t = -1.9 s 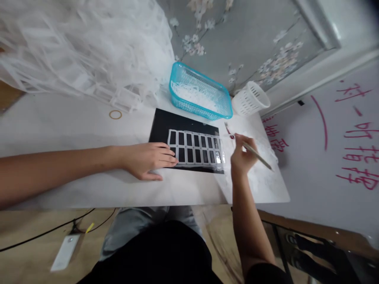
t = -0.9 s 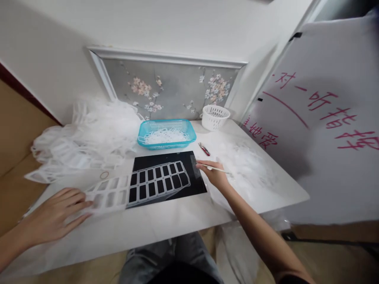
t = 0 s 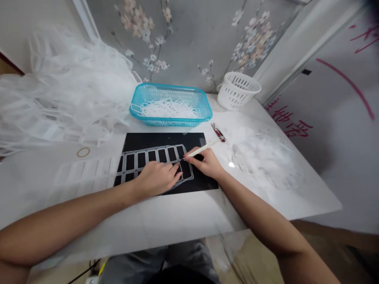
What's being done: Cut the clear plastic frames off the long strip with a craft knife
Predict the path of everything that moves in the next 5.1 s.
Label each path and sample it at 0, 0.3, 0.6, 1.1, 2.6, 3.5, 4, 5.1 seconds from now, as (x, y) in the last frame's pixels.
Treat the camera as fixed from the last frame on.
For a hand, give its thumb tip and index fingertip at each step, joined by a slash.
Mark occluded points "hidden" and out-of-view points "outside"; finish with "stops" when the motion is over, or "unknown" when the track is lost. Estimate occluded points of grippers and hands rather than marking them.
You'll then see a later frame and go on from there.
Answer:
white craft knife: (197, 151) (202, 148) (202, 149) (202, 149) (199, 160) (212, 146) (191, 151) (192, 154)
right hand: (185, 156)/(184, 156) (185, 156)/(185, 155) (185, 156)/(184, 155) (185, 156)/(184, 156) (187, 159)/(182, 161) (193, 149)/(191, 148) (175, 158)/(173, 158) (177, 159)/(174, 160)

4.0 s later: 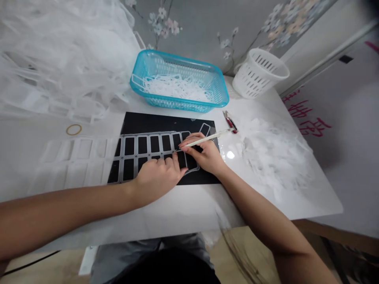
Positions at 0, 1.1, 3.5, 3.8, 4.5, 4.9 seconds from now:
white craft knife: (201, 140) (202, 144) (199, 158) (196, 160) (197, 163) (194, 170)
right hand: (182, 147)/(180, 147) (184, 149)/(181, 150) (176, 173)/(176, 172) (173, 176)/(171, 176) (175, 174)/(172, 176) (174, 176)/(169, 178)

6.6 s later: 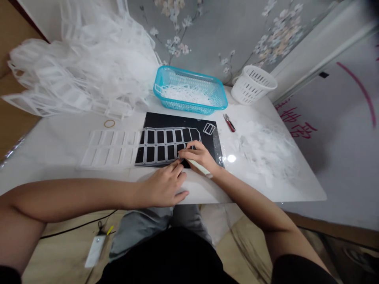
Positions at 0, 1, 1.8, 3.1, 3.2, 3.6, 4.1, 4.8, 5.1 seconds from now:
white craft knife: (197, 165) (201, 144) (201, 147) (203, 151) (204, 151) (205, 149) (203, 166) (227, 137) (252, 106)
left hand: (187, 191)/(181, 176) (190, 191)/(182, 181) (191, 190)/(182, 181) (190, 190)/(181, 179) (190, 190)/(182, 179) (191, 190)/(182, 180) (190, 190)/(182, 179) (189, 179)/(185, 171) (222, 117)/(219, 101)

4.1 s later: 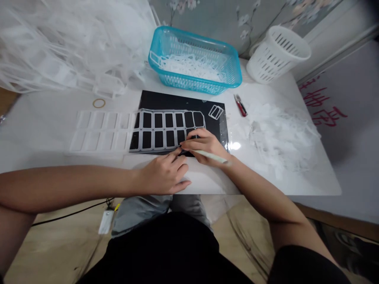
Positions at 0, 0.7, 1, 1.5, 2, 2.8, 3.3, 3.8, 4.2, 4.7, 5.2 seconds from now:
white craft knife: (206, 155) (242, 121) (309, 57) hidden hidden hidden (367, 62) (311, 93) (243, 104) (222, 121) (218, 114)
long strip of clear plastic frames: (140, 129) (140, 129) (140, 129) (140, 129) (140, 129) (140, 129) (140, 129) (140, 129) (140, 129) (142, 134) (151, 130)
left hand: (190, 181)/(181, 168) (188, 169)/(185, 161) unknown

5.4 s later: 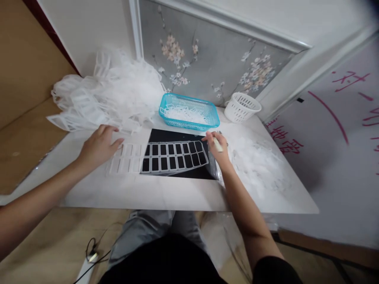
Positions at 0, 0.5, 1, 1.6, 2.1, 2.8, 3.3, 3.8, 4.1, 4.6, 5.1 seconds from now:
white craft knife: (216, 143) (209, 146) (200, 146) (200, 148) (203, 146) (200, 153) (212, 143) (207, 146) (195, 147) stops
right hand: (206, 133)/(204, 140) (194, 140)/(192, 142) (191, 150)/(189, 153) (190, 152)/(188, 152) (191, 152)/(189, 152) (191, 152)/(187, 153) (203, 137)/(197, 137) (192, 145)/(188, 145) (183, 153)/(180, 153) stops

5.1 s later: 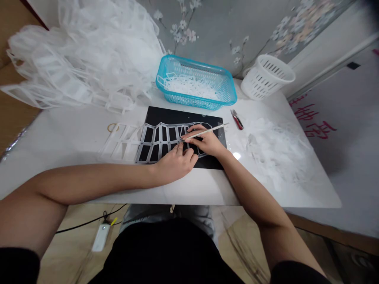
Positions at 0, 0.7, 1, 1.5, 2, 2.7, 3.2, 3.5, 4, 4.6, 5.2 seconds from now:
white craft knife: (204, 132) (199, 142) (219, 125) (233, 124) (277, 125) (272, 122) (215, 139) (218, 134) (233, 131) (211, 118) (209, 121)
long strip of clear plastic frames: (159, 143) (159, 143) (161, 143) (168, 142) (168, 142) (168, 142) (167, 140) (164, 140) (168, 134) stops
small clear plastic frame: hidden hidden (197, 125) (209, 129) (208, 124) (207, 111) hidden hidden hidden hidden hidden
left hand: (189, 157)/(188, 156) (188, 155)/(188, 156) (188, 155)/(188, 157) (198, 140)/(196, 111) (205, 121)/(203, 123) (208, 100)/(204, 101) (168, 95)/(167, 86) (137, 128)/(130, 124) (143, 122)/(134, 117) (188, 149)/(188, 137) (189, 147)/(187, 132)
right hand: (187, 139)/(183, 138) (186, 139)/(181, 141) (210, 119)/(204, 117) (218, 122)/(217, 122) (262, 109)/(255, 107) (249, 116)/(242, 112) (212, 133)/(213, 133) (217, 130)/(218, 126) (233, 120)/(238, 121) (198, 116)/(198, 116) (193, 126)/(196, 127)

